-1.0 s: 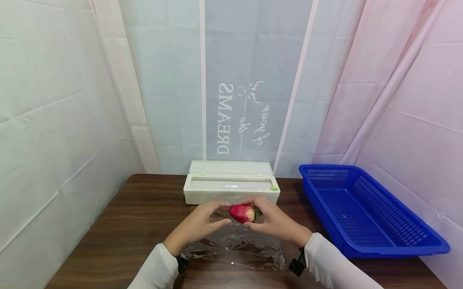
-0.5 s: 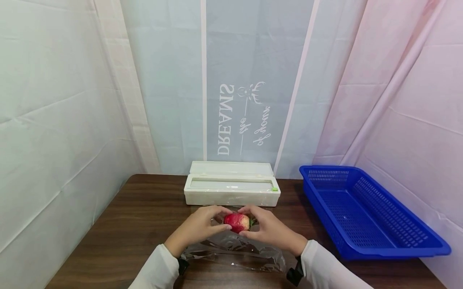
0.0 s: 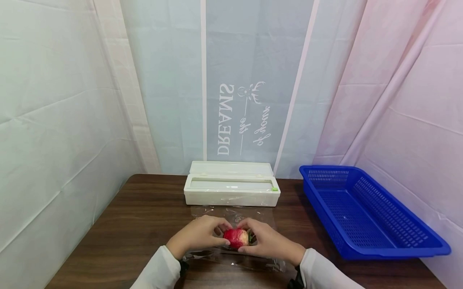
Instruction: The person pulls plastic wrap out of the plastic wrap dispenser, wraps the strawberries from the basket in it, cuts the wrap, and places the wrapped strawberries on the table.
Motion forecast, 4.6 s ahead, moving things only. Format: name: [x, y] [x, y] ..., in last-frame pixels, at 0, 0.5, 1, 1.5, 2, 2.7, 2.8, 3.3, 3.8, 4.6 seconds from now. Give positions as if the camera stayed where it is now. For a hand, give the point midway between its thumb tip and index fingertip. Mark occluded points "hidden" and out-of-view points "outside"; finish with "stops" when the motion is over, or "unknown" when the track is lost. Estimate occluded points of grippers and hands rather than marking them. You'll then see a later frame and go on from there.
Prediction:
red strawberry: [237, 238] [235, 245] [234, 247] [233, 248] [234, 250] [234, 250] [234, 250] [234, 250] [235, 250] [236, 245]
left hand: [235, 240] [232, 248] [232, 251] [229, 244] [219, 256] [218, 265] [218, 264] [217, 268] [221, 258] [224, 247]
right hand: [240, 241] [238, 249] [237, 252] [241, 250] [256, 265] [256, 270] [257, 270] [256, 272] [257, 266] [251, 250]

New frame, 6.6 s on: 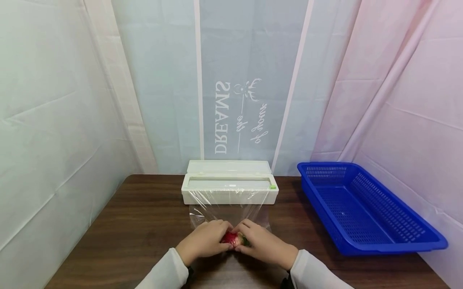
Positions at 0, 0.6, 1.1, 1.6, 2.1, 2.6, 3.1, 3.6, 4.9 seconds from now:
red strawberry: [234, 239] [233, 232] [234, 229] [234, 226] [234, 221] [231, 218] [230, 214] stops
clear plastic wrap sheet: [231, 218] [232, 217] [235, 217] [234, 217] [237, 221] [232, 213] [231, 212] [230, 211] [217, 213]
left hand: [235, 242] [230, 237] [236, 229] [236, 227] [236, 221] [232, 218] [231, 213] [229, 215] [190, 184]
right hand: [237, 244] [238, 231] [237, 228] [238, 224] [247, 219] [235, 222] [234, 216] stops

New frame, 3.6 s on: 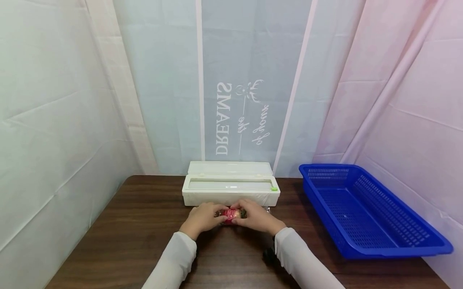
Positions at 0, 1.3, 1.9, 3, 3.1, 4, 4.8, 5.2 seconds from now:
clear plastic wrap sheet: [231, 214] [218, 215] [231, 217] stops
left hand: [230, 216] [191, 185] [190, 187] stops
right hand: [235, 217] [235, 217] [240, 205] [274, 192] [275, 193] [275, 195] [272, 195] [270, 194]

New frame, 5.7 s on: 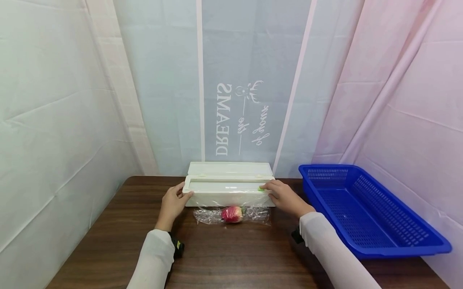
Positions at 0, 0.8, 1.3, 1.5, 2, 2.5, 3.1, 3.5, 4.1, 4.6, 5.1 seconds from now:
green sliding cutter: [262, 189] [261, 189] [261, 189] [261, 189] [260, 189] [258, 189] [253, 189] [250, 189] stops
right hand: [268, 193] [262, 192] [262, 194] [262, 194] [261, 194] [260, 193] [258, 193] [257, 192] [254, 194] [254, 191] [247, 192]

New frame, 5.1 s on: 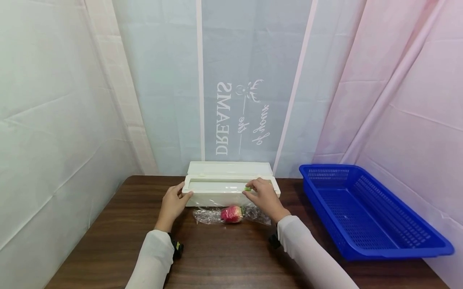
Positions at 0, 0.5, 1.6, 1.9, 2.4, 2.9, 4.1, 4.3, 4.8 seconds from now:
green sliding cutter: [247, 189] [248, 189] [243, 189] [241, 189] [238, 188] stops
right hand: [247, 192] [247, 193] [245, 194] [244, 194] [242, 193] [241, 192] [236, 191] stops

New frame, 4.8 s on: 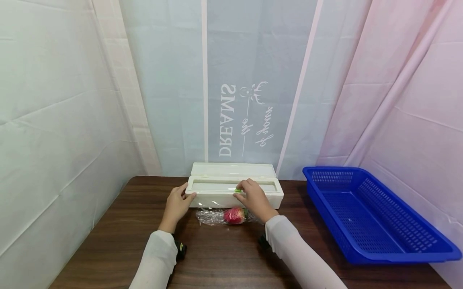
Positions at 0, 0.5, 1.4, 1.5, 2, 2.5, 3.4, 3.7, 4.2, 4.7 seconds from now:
green sliding cutter: [239, 190] [239, 190] [235, 190] [235, 190] [233, 190] [232, 190] [227, 190] [226, 190] stops

